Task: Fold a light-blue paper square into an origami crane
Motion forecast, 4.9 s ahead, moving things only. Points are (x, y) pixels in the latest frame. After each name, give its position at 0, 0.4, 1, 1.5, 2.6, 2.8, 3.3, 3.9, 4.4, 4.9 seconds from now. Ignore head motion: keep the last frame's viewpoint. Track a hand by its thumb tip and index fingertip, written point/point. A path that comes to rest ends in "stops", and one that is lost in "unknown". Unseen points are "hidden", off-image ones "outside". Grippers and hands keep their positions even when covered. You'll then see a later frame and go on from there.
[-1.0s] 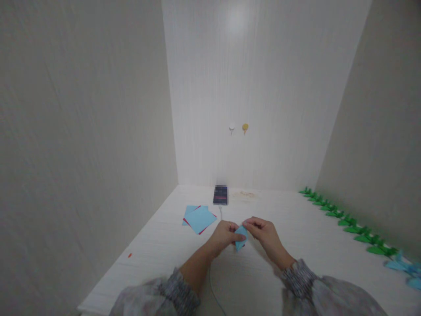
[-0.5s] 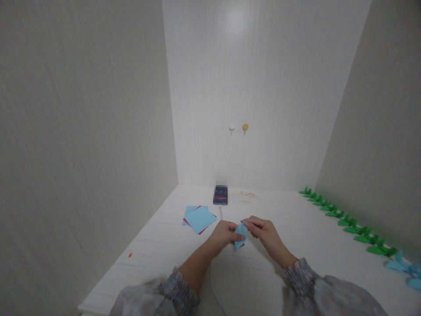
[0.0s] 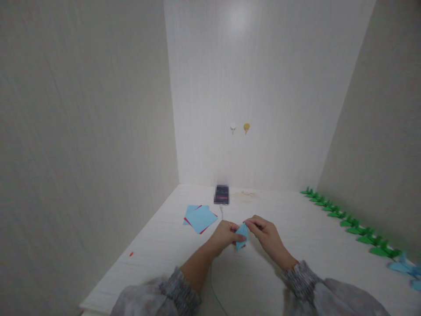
folded light-blue paper: (241, 236) (241, 236) (242, 237) (240, 236) (243, 234) (243, 233) (244, 234) (247, 231) (249, 230) (243, 230)
left hand: (246, 240)/(245, 239) (246, 240)/(245, 240) (246, 241)/(245, 241) (246, 236)/(243, 237) (247, 232)/(237, 222) (248, 234)/(237, 221) (250, 242)/(237, 223) (247, 244)/(238, 225) (244, 246)/(237, 227) (248, 233)/(238, 220)

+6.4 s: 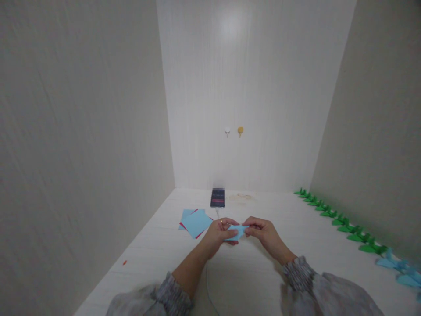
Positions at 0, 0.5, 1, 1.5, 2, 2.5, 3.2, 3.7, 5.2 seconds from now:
left hand: (239, 235)/(238, 226) (237, 231)/(235, 226) (238, 234)/(236, 228) (239, 232)/(235, 222) (242, 238)/(237, 225) (239, 230)/(237, 223) (240, 234)/(231, 222) (238, 233)/(227, 221) (238, 237)/(233, 225)
right hand: (246, 230)/(244, 228) (248, 222)/(244, 227) (245, 228)/(242, 233) (245, 227)/(241, 231) (240, 232)/(239, 237) (239, 230)/(242, 237) (242, 231)/(246, 232) (250, 225)/(252, 228) (245, 231)/(245, 235)

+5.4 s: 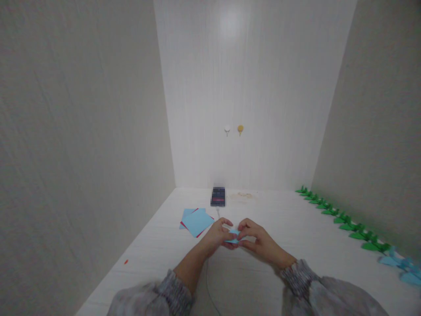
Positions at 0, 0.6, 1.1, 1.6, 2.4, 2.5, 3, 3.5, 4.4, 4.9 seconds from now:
right hand: (240, 242)/(237, 241) (238, 242)/(239, 242) (240, 233)/(241, 238) stops

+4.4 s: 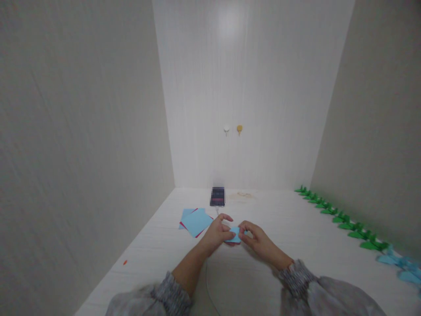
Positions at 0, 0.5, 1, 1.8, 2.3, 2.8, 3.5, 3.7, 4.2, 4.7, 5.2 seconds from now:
right hand: (240, 233)/(241, 237) (240, 235)/(241, 238) (240, 233)/(241, 240) (240, 232)/(241, 236) (240, 233)/(241, 237) (240, 230)/(242, 223) (240, 231)/(241, 224) (240, 234)/(240, 224) (241, 233)/(241, 222) (242, 234)/(239, 230) (239, 239)/(242, 243)

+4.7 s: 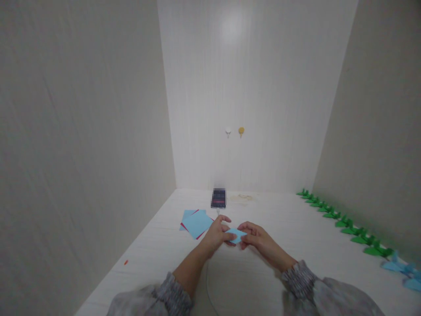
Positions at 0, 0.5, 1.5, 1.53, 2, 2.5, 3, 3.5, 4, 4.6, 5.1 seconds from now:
folded light-blue paper: (237, 236) (237, 239) (237, 223) (237, 224) (235, 240) (233, 234) stops
left hand: (238, 237)/(230, 223) (239, 240)/(231, 226) (235, 226)/(225, 212) (236, 226)/(225, 212) (238, 237)/(232, 216) (236, 229)/(233, 227) (237, 232)/(232, 225) (238, 236)/(232, 226) stops
right hand: (242, 236)/(239, 231) (239, 240)/(241, 245) (239, 229)/(242, 237) (239, 230)/(241, 238) (240, 229)/(243, 229) (236, 238)/(236, 235) (238, 239)/(237, 240) (238, 241)/(238, 242) (239, 240)/(240, 242) (241, 237)/(239, 241) (241, 235)/(240, 238)

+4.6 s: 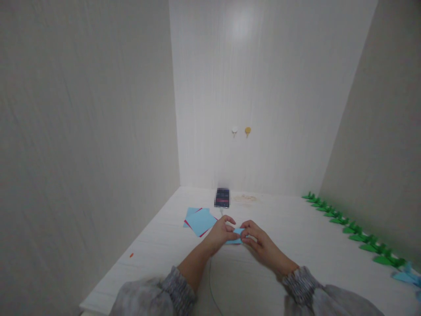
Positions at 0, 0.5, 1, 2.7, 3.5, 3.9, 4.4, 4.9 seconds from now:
left hand: (240, 237)/(234, 224) (242, 239)/(236, 225) (241, 234)/(237, 224) (241, 237)/(234, 225) (243, 235)/(241, 232) (243, 241)/(242, 232) (240, 230)/(240, 228) (241, 229)/(240, 229)
right hand: (244, 238)/(242, 241) (244, 235)/(242, 239) (245, 234)/(243, 238) (245, 230)/(244, 228) (242, 234)/(244, 236) stops

